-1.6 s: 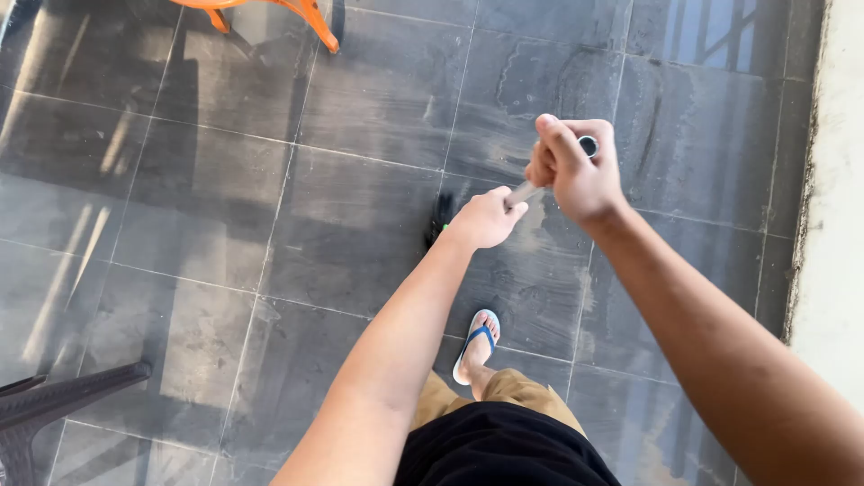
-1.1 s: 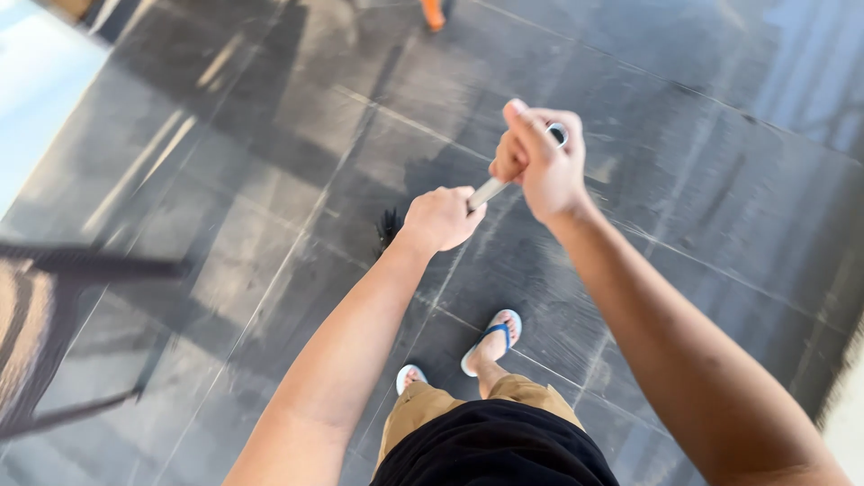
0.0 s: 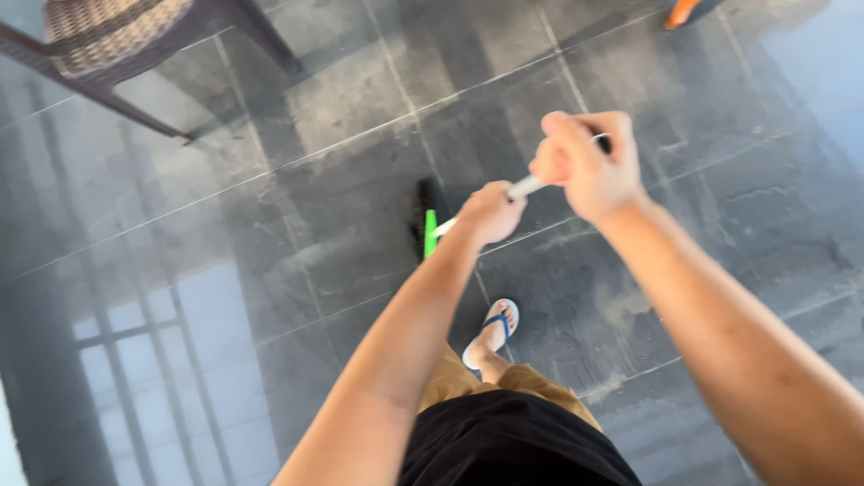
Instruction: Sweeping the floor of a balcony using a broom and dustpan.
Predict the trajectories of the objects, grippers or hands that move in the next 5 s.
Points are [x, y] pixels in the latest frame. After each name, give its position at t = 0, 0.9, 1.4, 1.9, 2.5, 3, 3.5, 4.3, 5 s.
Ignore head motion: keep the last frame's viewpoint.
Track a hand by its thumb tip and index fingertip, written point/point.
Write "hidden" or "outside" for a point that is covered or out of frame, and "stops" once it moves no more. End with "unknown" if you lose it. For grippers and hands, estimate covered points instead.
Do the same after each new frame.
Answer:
green broom with metal handle: [516, 192] [540, 198] [708, 169] [536, 20] [355, 54] [648, 156] [762, 244] [801, 351] outside
left hand: [523, 198]/[516, 199] [529, 212]/[516, 208] [672, 190]/[652, 188] [528, 49]/[515, 50] [413, 92]/[405, 90] [625, 187]/[617, 190] [708, 249]/[688, 237] [733, 343]/[717, 331] [816, 170]/[802, 161]
right hand: [557, 119]/[564, 142] [585, 131]/[597, 173] outside/[855, 118] outside outside/[432, 26] [755, 48]/[713, 125] outside outside outside

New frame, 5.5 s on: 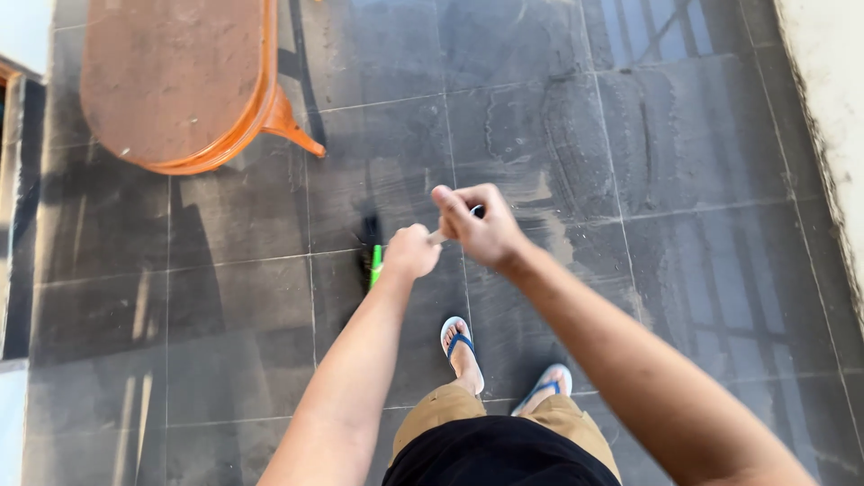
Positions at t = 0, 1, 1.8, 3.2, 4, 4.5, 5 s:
green broom with metal handle: [432, 239] [586, 191] [753, 462] outside outside outside outside
left hand: [437, 246]/[426, 244] [573, 204]/[558, 207] [710, 404]/[705, 402] outside outside outside outside
right hand: [437, 188]/[457, 232] [635, 106]/[633, 169] outside outside outside outside unknown

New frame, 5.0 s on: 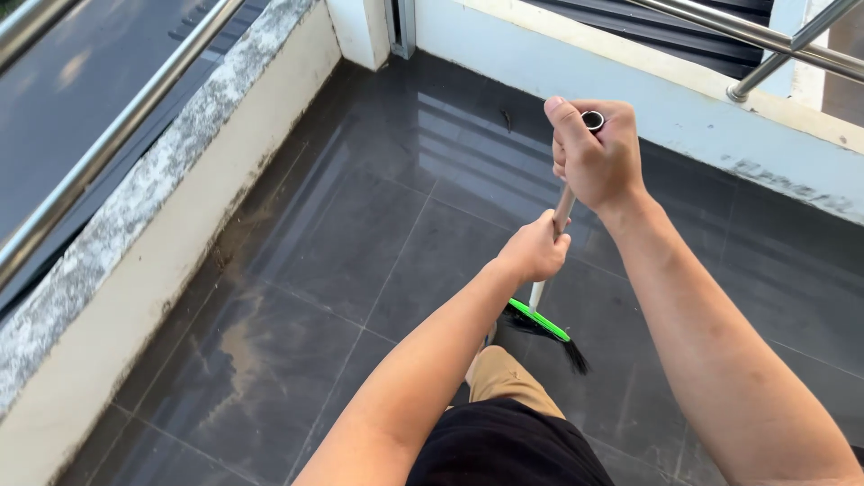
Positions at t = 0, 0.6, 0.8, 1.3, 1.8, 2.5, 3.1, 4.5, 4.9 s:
green broom with metal handle: [560, 219] [586, 11] outside outside outside [544, 60] outside outside outside
left hand: [567, 234]/[561, 224] [587, 61]/[586, 61] [593, 34]/[591, 36] outside/[583, 1] outside [534, 111]/[532, 118] [513, 42]/[513, 47] [459, 49]/[456, 56] outside
right hand: [554, 101]/[570, 150] outside outside outside outside outside/[558, 1] outside outside outside

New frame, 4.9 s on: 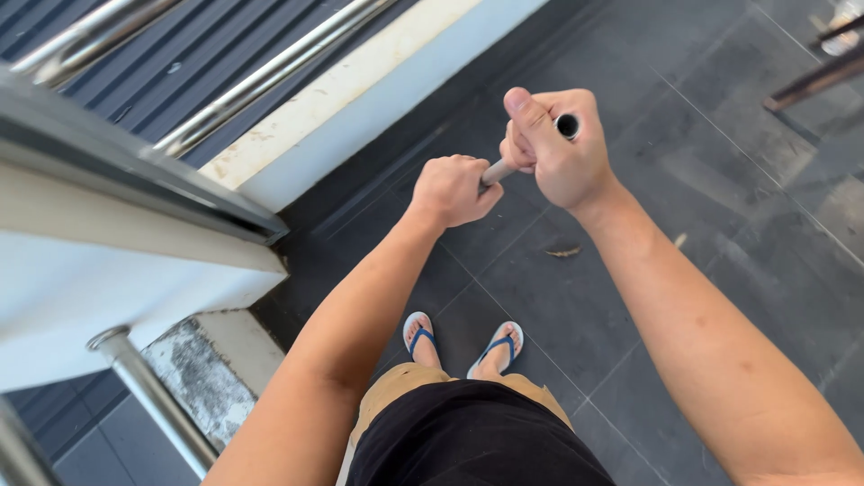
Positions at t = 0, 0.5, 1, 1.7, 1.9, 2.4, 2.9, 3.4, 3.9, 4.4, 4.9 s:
green broom with metal handle: [494, 174] [330, 236] [380, 243] [695, 247] [757, 271] outside outside outside outside outside outside
left hand: [494, 186]/[478, 187] [349, 239]/[333, 241] [439, 230]/[433, 234] [732, 268]/[720, 266] [790, 300]/[775, 299] outside/[847, 263] [846, 181]/[817, 177] outside outside outside outside
right hand: [519, 89]/[544, 154] [310, 202]/[339, 237] [436, 192]/[471, 227] outside outside outside outside outside outside outside outside

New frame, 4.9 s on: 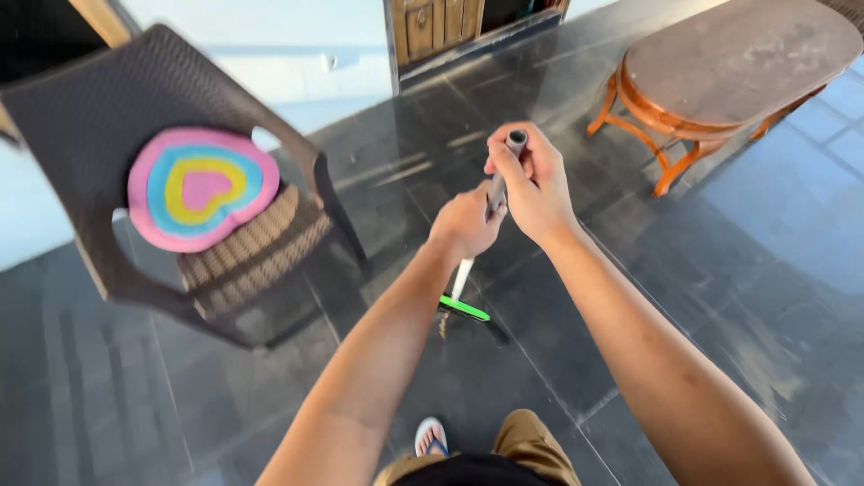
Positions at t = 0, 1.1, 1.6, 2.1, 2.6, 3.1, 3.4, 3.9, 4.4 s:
green broom with metal handle: [467, 263] [540, 16] outside outside outside outside outside outside outside
left hand: [503, 208]/[497, 195] outside outside outside outside outside outside outside outside
right hand: [496, 147]/[493, 145] outside outside outside outside outside outside outside outside

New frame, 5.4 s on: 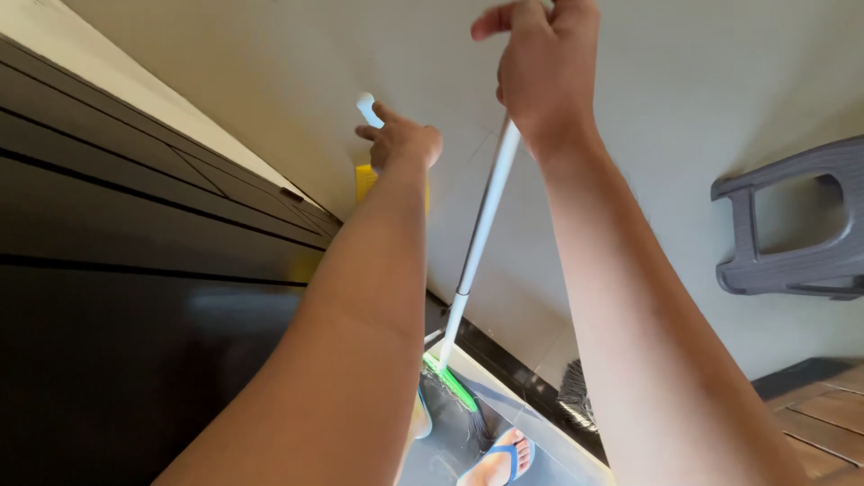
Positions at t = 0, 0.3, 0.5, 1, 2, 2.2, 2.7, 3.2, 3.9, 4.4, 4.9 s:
green broom with metal handle: [481, 236] [487, 240] [484, 225] [499, 184] [532, 251] [554, 321] outside outside outside outside outside
yellow long-handled dustpan: [370, 182] [370, 182] [370, 182] [370, 182] [475, 174] [522, 197] outside hidden hidden hidden outside
left hand: [421, 137]/[367, 108] [412, 131]/[362, 97] [415, 125]/[370, 88] [399, 116]/[371, 80] [451, 128]/[440, 108] [487, 131]/[483, 113] [597, 271]/[643, 275] outside outside outside outside
right hand: [530, 16]/outside [528, 17]/[506, 47] [525, 0]/outside outside/[524, 20] [600, 92]/[571, 131] [665, 170]/[610, 208] outside unknown

